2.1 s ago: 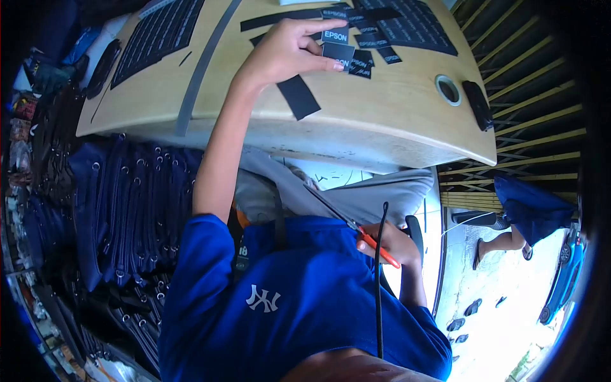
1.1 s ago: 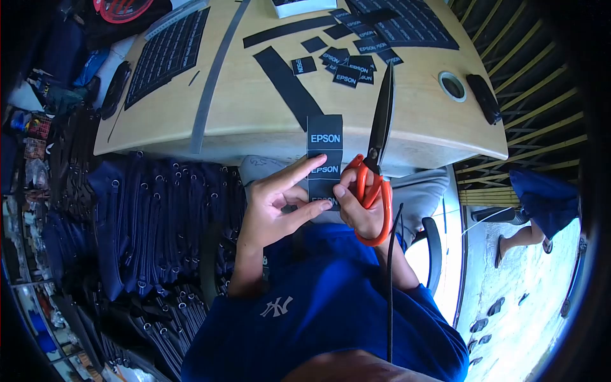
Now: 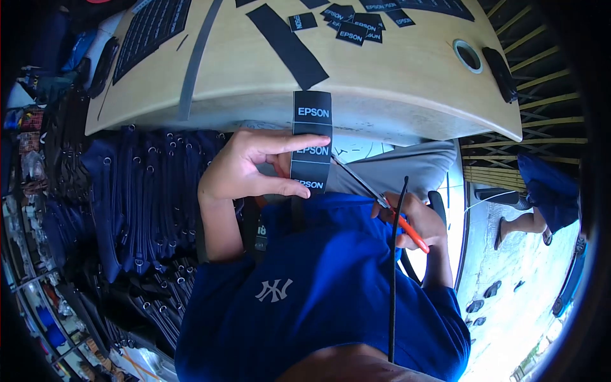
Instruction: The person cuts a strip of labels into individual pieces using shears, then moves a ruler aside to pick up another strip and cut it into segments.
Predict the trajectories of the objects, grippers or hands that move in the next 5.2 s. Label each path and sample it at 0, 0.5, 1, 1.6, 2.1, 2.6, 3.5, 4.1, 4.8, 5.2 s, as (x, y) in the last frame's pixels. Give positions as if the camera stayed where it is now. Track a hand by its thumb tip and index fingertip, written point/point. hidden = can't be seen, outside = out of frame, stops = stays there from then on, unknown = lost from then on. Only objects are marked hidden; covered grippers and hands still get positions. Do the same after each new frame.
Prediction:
orange-handled shears: (382, 201) (381, 200) (381, 203) (377, 205) (380, 207) (380, 203) (371, 155) (371, 188) (365, 196) (364, 196)
short black EPSON label strip: (311, 143) (330, 155) (337, 165) (336, 169) (335, 166) (326, 82) (332, 85) (297, 143) (318, 170) (319, 170)
single black EPSON label: hidden hidden hidden hidden hidden (324, 38) (364, 29) stops
left hand: (301, 196)/(321, 140) (315, 206)/(348, 155) (314, 218)/(351, 171) (310, 218)/(352, 173) (311, 214)/(351, 171) (321, 124)/(337, 62) (327, 115)/(323, 61) (291, 175)/(291, 112) (304, 198)/(325, 146) (303, 195)/(326, 146)
right hand: (398, 250)/(380, 214) (404, 255)/(387, 218) (395, 251)/(385, 212) (391, 248)/(390, 221) (383, 235)/(393, 221) (382, 233)/(396, 224) (354, 190)/(347, 175) (376, 232)/(369, 203) (376, 234)/(372, 213) (374, 231)/(374, 216)

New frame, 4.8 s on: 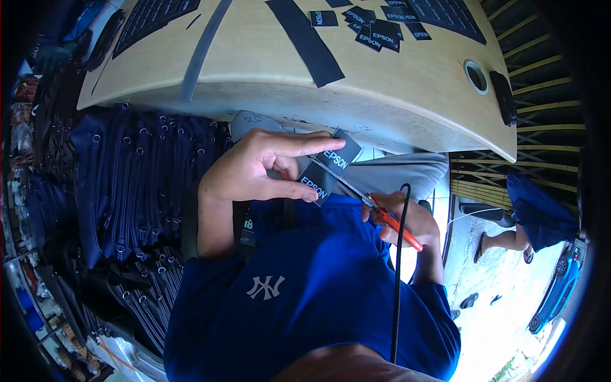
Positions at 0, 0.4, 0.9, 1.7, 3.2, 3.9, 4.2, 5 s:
orange-handled shears: (367, 200) (366, 199) (366, 198) (366, 194) (326, 105) (309, 155) (310, 177) (341, 174)
short black EPSON label strip: (327, 169) (328, 169) (326, 167) (358, 54) hidden hidden hidden hidden
long black EPSON label strip: (307, 41) (307, 41) (307, 41) (307, 41) (270, 95) (279, 144) (279, 146) (316, 171)
left hand: (310, 196)/(338, 145) (308, 193)/(339, 146) (308, 194)/(333, 142) (347, 77)/(364, 28) (244, 135)/(252, 125) (257, 134)/(251, 103) (288, 142)/(270, 98) (324, 189)/(316, 119)
right hand: (378, 237)/(370, 216) (376, 234)/(372, 220) (369, 230)/(380, 223) (365, 223)/(382, 223) (294, 138)/(295, 141) (297, 186)/(313, 171) (303, 200)/(318, 185) (338, 222)/(323, 179)

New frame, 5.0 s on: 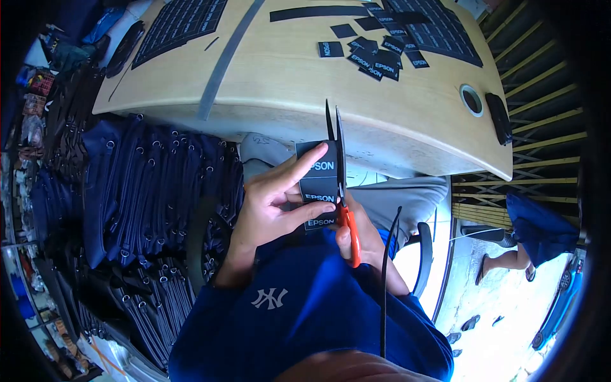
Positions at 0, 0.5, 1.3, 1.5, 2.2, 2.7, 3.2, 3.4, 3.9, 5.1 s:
orange-handled shears: (342, 193) (342, 193) (354, 176) (365, 169) (361, 199) (364, 227) (363, 227) (361, 226) (362, 225) (373, 199)
long black EPSON label strip: (319, 187) (318, 187) (318, 185) (327, 187) (307, 176) (310, 192) (315, 198) (311, 200) (306, 203) (305, 97)
left hand: (326, 206)/(321, 143) (325, 203)/(323, 145) (322, 208)/(323, 150) (326, 212)/(332, 160) (306, 198)/(312, 148) (299, 216)/(329, 169) (303, 218)/(340, 174) (303, 217)/(339, 173) (305, 216)/(343, 172) (323, 79)/(323, 13)
right hand: (337, 235)/(326, 198) (343, 235)/(325, 197) (341, 209)/(336, 207) (327, 199)/(340, 197) (350, 246)/(347, 209) (364, 271)/(361, 243) (364, 262)/(361, 245) (361, 260)/(360, 243) (359, 250)/(370, 247) (378, 230)/(362, 227)

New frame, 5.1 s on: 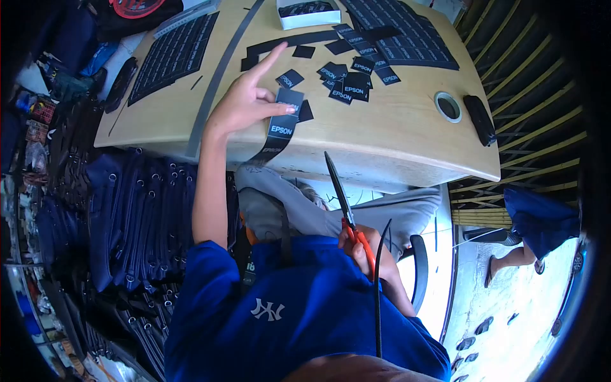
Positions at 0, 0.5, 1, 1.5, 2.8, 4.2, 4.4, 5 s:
orange-handled shears: (349, 220) (349, 180) (352, 183) (338, 177) (359, 175) (357, 182) (360, 182) (375, 183)
long black EPSON label strip: (281, 129) (321, 183) (311, 191) (302, 186) (323, 190) (320, 198) (326, 198) (336, 197)
long metal ruler: (221, 67) (221, 67) (221, 67) (221, 67) (221, 67) (221, 67) (221, 67) (224, 50)
single black EPSON label: (305, 112) (305, 112) (305, 112) (305, 112) (120, 125) (120, 112) (149, 75) (173, 67)
left hand: (291, 112)/(286, 48) (319, 193)/(317, 143) (312, 195)/(301, 146) (299, 215)/(300, 182) (141, 110)/(126, 118) (126, 110)/(126, 109) (175, 69)/(175, 64) (212, 104)/(194, 87)
right hand: (353, 249)/(344, 247) (315, 215)/(327, 197) (309, 214)/(325, 199) (304, 201)/(316, 199) (324, 193)/(340, 195) (327, 200)/(339, 200) (328, 199)/(341, 199) (342, 200)/(354, 200)

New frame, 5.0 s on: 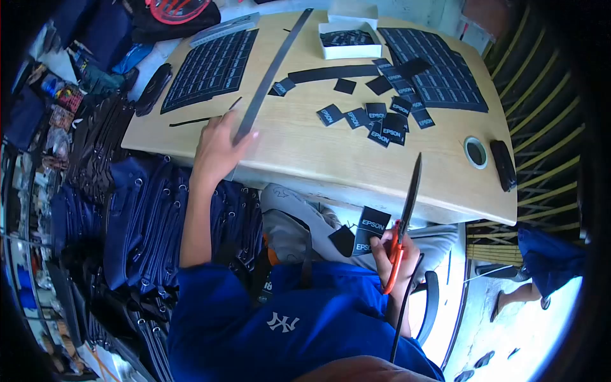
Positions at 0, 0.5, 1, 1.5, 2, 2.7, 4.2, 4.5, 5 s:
orange-handled shears: (403, 226) (406, 225) (411, 229) (404, 229) (409, 230) (404, 230) (380, 232) (387, 265) (375, 283)
long black EPSON label strip: (366, 236) (371, 237) (376, 239) (371, 240) (374, 240) (372, 238) (340, 248) (324, 247) (324, 261)
long metal ruler: (268, 76) (272, 84) (302, 87) (313, 97) (335, 150) stops
single black EPSON label: (284, 86) (284, 86) (284, 86) (284, 86) (284, 86) (238, 88) hidden hidden hidden
left hand: (254, 132)/(236, 111) (249, 165)/(235, 148) (299, 179)/(294, 159) (313, 187)/(308, 163) (288, 166)/(283, 152) (235, 94)/(231, 90) (338, 261)/(351, 214) (323, 260)/(337, 200) (311, 274)/(357, 233)
right hand: (371, 240)/(381, 241) (374, 241)/(384, 240) (380, 243)/(389, 245) (375, 242)/(385, 243) (377, 243)/(387, 244) (375, 242)/(385, 244) (365, 273)/(363, 251) (376, 311)/(376, 275) (373, 315)/(381, 309)

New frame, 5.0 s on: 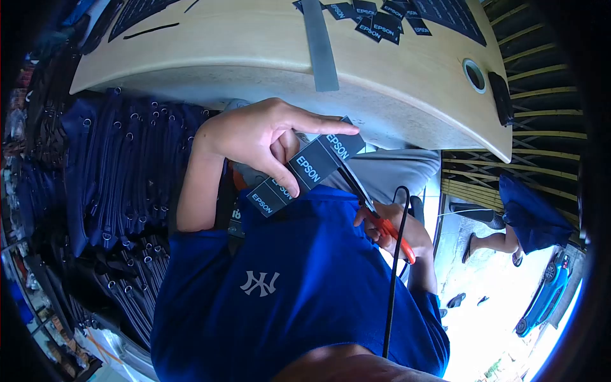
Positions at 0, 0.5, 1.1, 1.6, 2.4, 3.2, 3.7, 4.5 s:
orange-handled shears: (367, 202) (363, 198) (364, 195) (364, 196) (368, 194) (399, 127) (389, 124) (359, 186)
long black EPSON label strip: (306, 169) (311, 171) (314, 169) (309, 172) (338, 75) (341, 146) (328, 144) (306, 151)
left hand: (290, 189)/(349, 131) (293, 188)/(353, 137) (298, 185)/(356, 130) (299, 186)/(358, 130) (338, 81)/(387, 33) (347, 151)/(361, 68) (324, 156)/(343, 106) (297, 164)/(352, 115)
right hand: (370, 242)/(373, 236) (376, 237)/(360, 225) (372, 224)/(361, 224) (364, 220)/(368, 226) (364, 219)/(369, 227) (350, 158)/(358, 150) (356, 175)/(350, 154) (376, 235)/(356, 211)

